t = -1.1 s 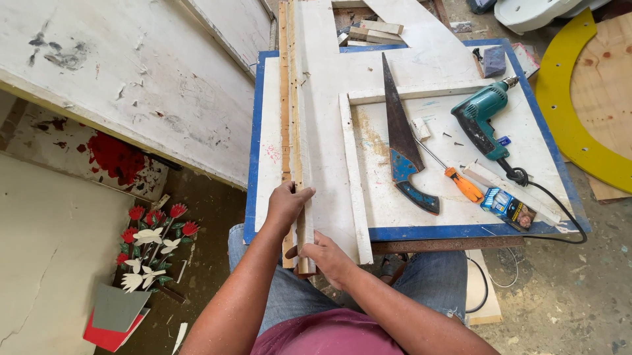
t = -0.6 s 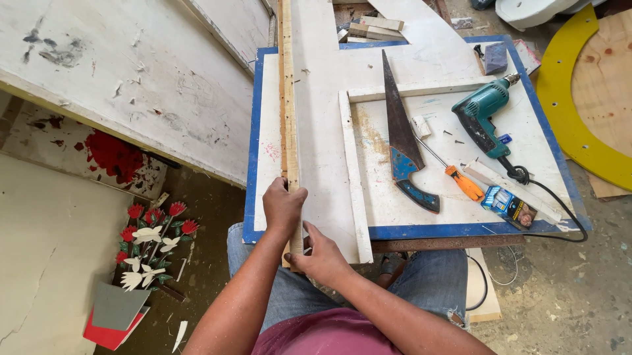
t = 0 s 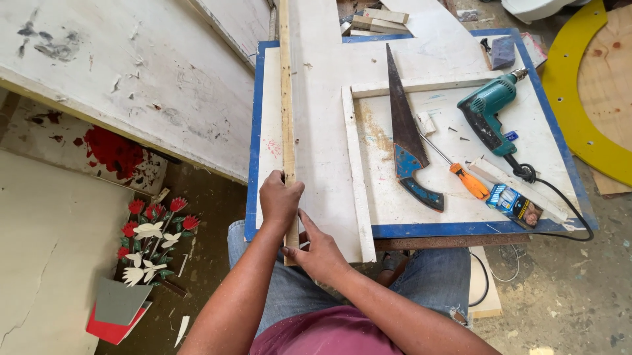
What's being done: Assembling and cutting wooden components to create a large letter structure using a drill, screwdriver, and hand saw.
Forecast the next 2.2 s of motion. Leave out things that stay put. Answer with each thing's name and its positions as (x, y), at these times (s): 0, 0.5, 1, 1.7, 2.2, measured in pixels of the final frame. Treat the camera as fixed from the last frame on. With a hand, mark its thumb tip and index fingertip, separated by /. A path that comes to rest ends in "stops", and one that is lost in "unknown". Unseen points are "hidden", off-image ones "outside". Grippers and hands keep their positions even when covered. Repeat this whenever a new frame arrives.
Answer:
long pale wooden strip: (288, 131) (287, 131) (287, 143) (280, 147) (280, 150)
left hand: (298, 187)/(289, 179) (291, 180)/(283, 185) (287, 244)/(285, 237) (301, 267)/(286, 255) (298, 267)/(288, 256)
right hand: (282, 248)/(301, 210) (291, 261)/(302, 219) (306, 241)/(300, 219) (277, 220)/(295, 189) (274, 219)/(292, 190)

